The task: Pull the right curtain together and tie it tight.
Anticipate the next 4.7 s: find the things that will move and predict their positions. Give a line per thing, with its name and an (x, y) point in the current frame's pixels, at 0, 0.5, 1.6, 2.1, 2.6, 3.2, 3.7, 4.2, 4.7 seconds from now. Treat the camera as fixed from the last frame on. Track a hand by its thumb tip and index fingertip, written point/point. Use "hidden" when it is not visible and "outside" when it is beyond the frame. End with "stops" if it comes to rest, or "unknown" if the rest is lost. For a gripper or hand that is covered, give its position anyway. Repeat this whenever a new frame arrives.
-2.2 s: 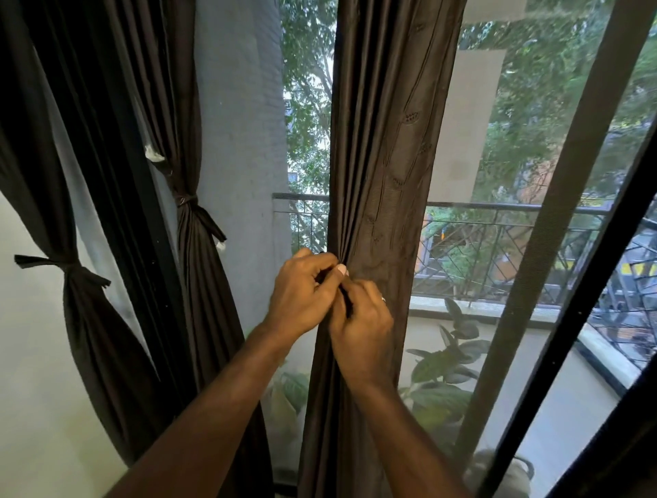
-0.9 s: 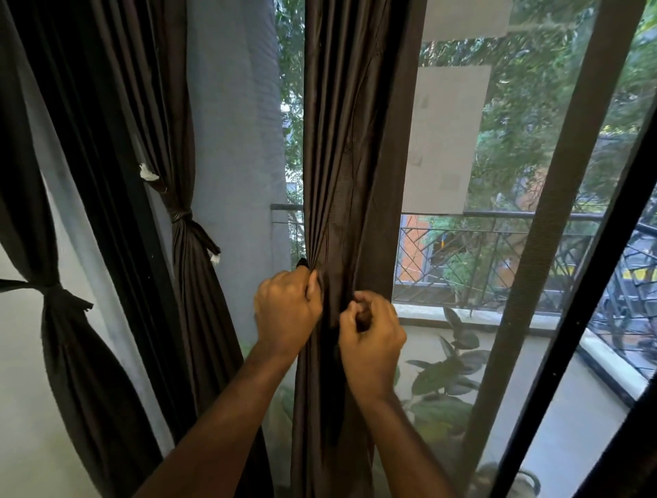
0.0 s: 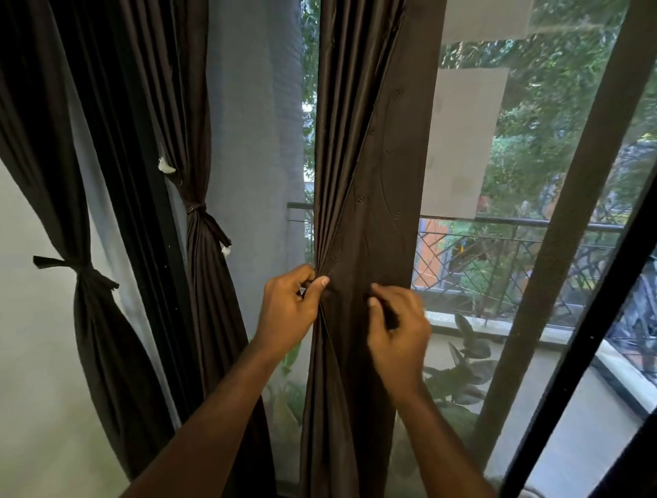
dark brown curtain: (364, 236) (365, 231) (332, 240) (322, 245) (330, 243) (322, 236) (324, 232) (317, 232) (315, 234)
left hand: (324, 276)/(308, 297) (319, 272)/(307, 293) (316, 277)/(301, 293) (297, 285)/(286, 303) (296, 273)/(288, 291) (297, 273)/(288, 292) (312, 276)/(301, 296) (309, 277)/(292, 290) (291, 274)/(274, 285)
right hand: (374, 300)/(373, 286) (404, 295)/(406, 292) (335, 313)/(328, 306) (349, 296)/(344, 288) (365, 300)/(371, 299) (351, 300)/(351, 297) (316, 313)/(318, 317) (327, 295)/(322, 296) (335, 288)/(335, 288)

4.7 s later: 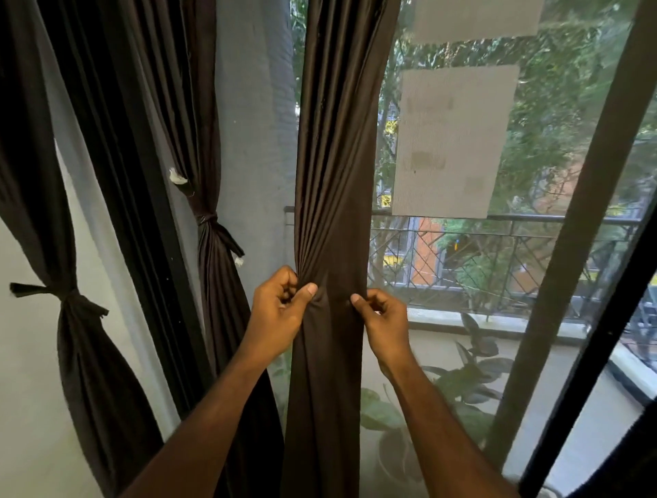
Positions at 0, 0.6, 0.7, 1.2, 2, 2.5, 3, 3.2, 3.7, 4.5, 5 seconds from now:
dark brown curtain: (333, 241) (323, 238) (327, 237) (327, 236) (337, 237) (359, 237) (356, 239) (355, 238) (365, 243) stops
brown fabric tie-back strap: hidden (330, 286) (331, 285) (336, 286) (358, 298) (332, 295) (309, 292) (340, 302) (355, 312) (357, 305) (349, 309)
left hand: (310, 284)/(294, 298) (310, 283)/(296, 298) (316, 287)/(301, 300) (319, 296)/(303, 303) (330, 291)/(313, 298) (331, 295)/(334, 292) (322, 295)/(305, 306) (337, 282)/(336, 310) (348, 304)/(361, 308) (367, 321)/(344, 327) (350, 328)/(342, 312)
right hand: (354, 297)/(353, 297) (306, 317)/(299, 311) (310, 317)/(301, 309) (339, 312)/(330, 304) (348, 309)/(354, 288) (343, 309)/(348, 288) (349, 306)/(350, 277) (347, 302)/(354, 283) (372, 310)/(367, 323) (356, 306)/(344, 309) (347, 304)/(337, 316)

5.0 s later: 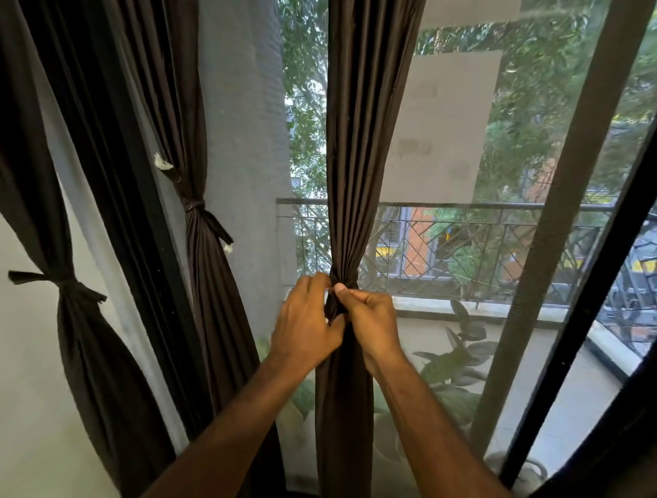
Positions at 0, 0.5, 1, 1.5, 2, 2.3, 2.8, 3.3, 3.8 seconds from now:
dark brown curtain: (351, 231) (352, 239) (349, 243) (347, 238) (346, 237) (343, 235) (351, 232) (352, 223) (410, 203)
brown fabric tie-back strap: (339, 291) (344, 291) (343, 294) (344, 276) (343, 290) (341, 296) (341, 280) (344, 273) (369, 274)
left hand: (339, 309)/(332, 293) (327, 289)/(335, 296) (337, 303)/(337, 312) (338, 284)/(332, 300) (346, 292)/(334, 293) (337, 277)/(332, 295) (330, 263)/(335, 283) (320, 234)/(328, 250) (381, 203)/(368, 221)
right hand: (337, 286)/(327, 298) (332, 319)/(331, 312) (357, 300)/(347, 288) (350, 298)/(347, 279) (347, 295)/(340, 291) (346, 283)/(348, 310) (348, 281)/(351, 304) (363, 296)/(379, 320) (398, 249)/(398, 249)

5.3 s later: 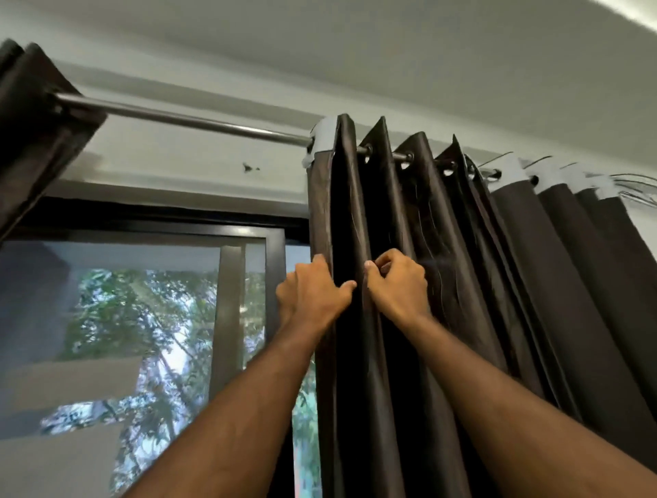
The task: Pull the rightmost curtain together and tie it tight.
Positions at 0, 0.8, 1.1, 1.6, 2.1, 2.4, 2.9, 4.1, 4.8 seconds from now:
dark brown curtain: (421, 349) (403, 314) (373, 306) (376, 302) (392, 298) (390, 301) (376, 306) (303, 323) (289, 368)
left hand: (353, 282)/(325, 274) (246, 264)/(236, 277) (228, 255)/(219, 267) (235, 259)/(226, 275) (251, 249)/(240, 264) (260, 246)/(253, 259) (292, 253)/(272, 268) (260, 266)/(249, 280) (269, 280)/(261, 292)
right hand: (367, 262)/(375, 264) (337, 242)/(343, 236) (241, 239)/(235, 245) (296, 211)/(305, 207) (295, 231)/(294, 232) (266, 225)/(264, 230) (288, 244)/(273, 230) (277, 239)/(274, 242) (279, 286)/(274, 273)

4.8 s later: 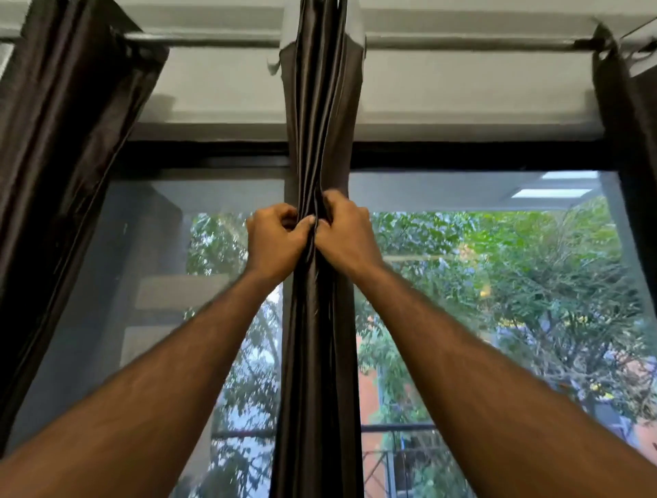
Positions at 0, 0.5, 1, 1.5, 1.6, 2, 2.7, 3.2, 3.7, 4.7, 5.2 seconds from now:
dark brown curtain: (320, 298) (308, 443) outside outside outside outside outside outside outside outside outside
left hand: (311, 215)/(306, 229) (293, 457)/(302, 445) outside outside outside outside outside outside outside outside outside
right hand: (322, 221)/(317, 208) (314, 439)/(318, 394) outside outside outside outside outside outside outside outside outside

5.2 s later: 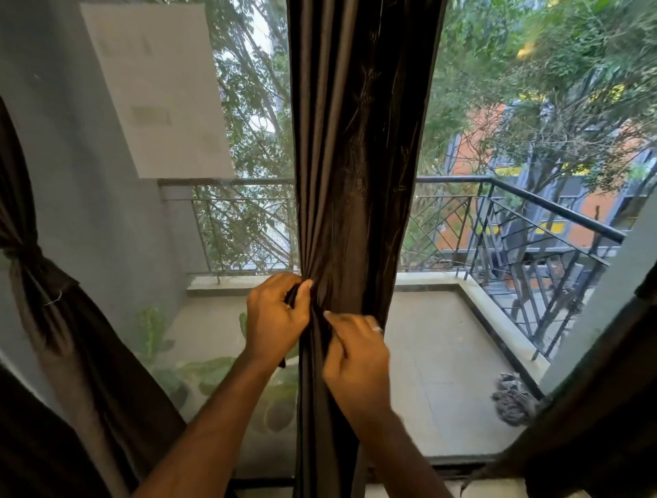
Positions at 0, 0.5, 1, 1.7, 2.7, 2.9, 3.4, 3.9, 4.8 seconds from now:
dark brown curtain: (351, 226) (350, 227) (342, 231) (332, 225) (325, 229) (320, 231) (311, 229) (310, 227) (312, 238)
left hand: (304, 279)/(297, 299) (305, 280)/(300, 298) (317, 286)/(313, 304) (296, 278)/(279, 305) (308, 289)/(282, 311) (294, 286)/(272, 308) (282, 283)/(268, 308) (291, 284)/(277, 310) (275, 291)/(258, 311)
right hand: (343, 328)/(331, 313) (380, 306)/(375, 308) (326, 309)/(321, 317) (360, 289)/(368, 278) (305, 319)/(299, 326) (309, 324)/(302, 309) (332, 315)/(328, 312) (296, 321)/(290, 306) (344, 308)/(348, 299)

